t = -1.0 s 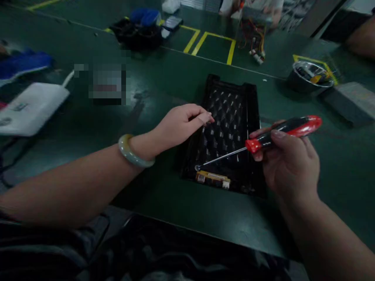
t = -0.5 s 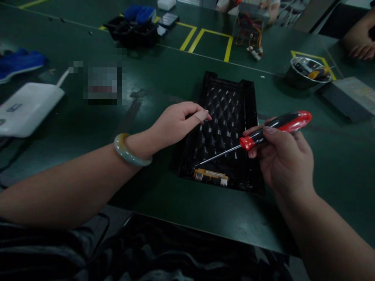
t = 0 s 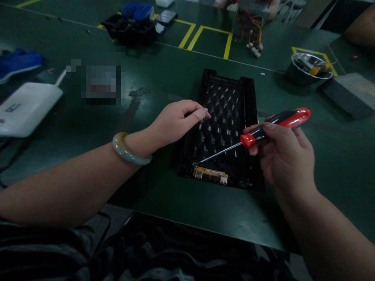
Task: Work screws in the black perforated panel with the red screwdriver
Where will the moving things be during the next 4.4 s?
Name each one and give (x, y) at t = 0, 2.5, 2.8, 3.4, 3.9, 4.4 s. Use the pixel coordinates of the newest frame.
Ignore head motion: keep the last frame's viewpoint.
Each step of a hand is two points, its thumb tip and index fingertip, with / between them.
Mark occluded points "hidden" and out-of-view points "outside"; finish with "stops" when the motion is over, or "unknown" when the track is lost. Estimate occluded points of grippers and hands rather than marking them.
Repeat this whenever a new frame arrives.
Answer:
red and black screwdriver: (258, 135) (279, 156) (280, 158) (279, 160) (309, 145) (296, 140)
left hand: (207, 110)/(208, 118) (212, 153)/(195, 165) (211, 153)/(194, 165) (212, 152)/(194, 162) (212, 153)/(195, 164) (213, 152)/(198, 162)
right hand: (263, 122)/(267, 125) (259, 171)/(334, 103) (243, 166)/(320, 112) (245, 176)/(254, 164) (320, 144)/(340, 123) (279, 144)/(297, 123)

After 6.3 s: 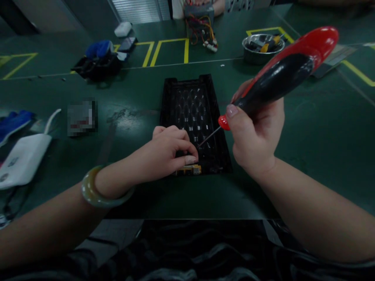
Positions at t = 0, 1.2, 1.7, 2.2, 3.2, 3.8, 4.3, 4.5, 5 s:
red and black screwdriver: (258, 92) (257, 93) (271, 88) (250, 120) hidden (222, 116) (221, 108) (221, 105) (219, 102)
left hand: (196, 161)/(196, 161) (194, 161)/(193, 163) (195, 162)/(198, 163) (186, 161)/(199, 163) (186, 163)/(196, 164) (187, 163)/(197, 163) (188, 163)/(199, 163) (187, 161)/(198, 161) (180, 144)/(189, 145)
right hand: (222, 108)/(238, 100) (228, 108)/(236, 98) (240, 102)/(246, 91) (220, 134)/(231, 123) unknown

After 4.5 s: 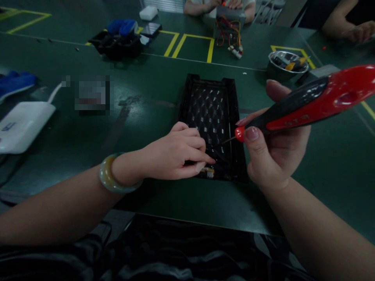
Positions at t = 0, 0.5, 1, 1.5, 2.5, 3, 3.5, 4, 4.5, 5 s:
red and black screwdriver: (275, 117) (272, 113) (284, 113) (269, 113) (284, 123) (285, 133) (285, 135) (285, 137) (285, 139) (286, 131)
left hand: (205, 163)/(214, 165) (199, 145)/(207, 147) (198, 146)/(207, 149) (199, 147)/(207, 150) (205, 167)/(216, 171) stops
right hand: (240, 135)/(274, 93) (247, 129)/(272, 92) (278, 113)/(288, 93) (265, 109)/(264, 101) (278, 120)/(289, 82) (283, 133)/(313, 101) (299, 147)/(301, 99) (291, 159)/(313, 110) unknown

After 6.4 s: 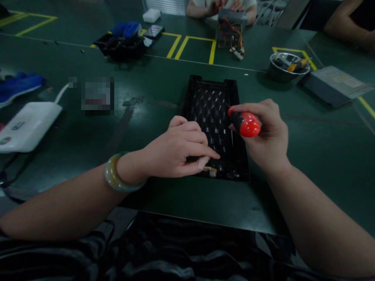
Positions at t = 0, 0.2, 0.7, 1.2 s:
red and black screwdriver: (241, 121) (232, 123) (224, 129) (225, 126)
left hand: (207, 157)/(219, 161) (207, 155)/(219, 158) (203, 144)/(215, 145) (191, 116)/(192, 97)
right hand: (239, 122)/(233, 111) (236, 125)/(224, 117) (234, 130)/(219, 132) (238, 125)/(243, 106)

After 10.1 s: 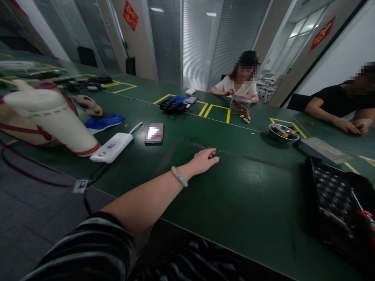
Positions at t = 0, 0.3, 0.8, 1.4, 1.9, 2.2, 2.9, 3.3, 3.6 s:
red and black screwdriver: hidden (302, 190) (247, 170) (244, 171) (247, 165) (254, 162) (258, 161) (259, 160) (256, 161)
black perforated panel: hidden (293, 193) (235, 167) (233, 170) stops
small yellow circuit board with USB ports: hidden (277, 195) (223, 178) (222, 180) (224, 181) (225, 183) (234, 178) (231, 200) (230, 203)
left hand: (219, 158)/(217, 149) (219, 156)/(219, 149) (218, 150)/(221, 146) (220, 158)/(221, 152) (227, 181)/(225, 180) (226, 179)/(223, 180) (230, 172)/(226, 173) (232, 195)/(228, 196) (230, 199)/(227, 200)

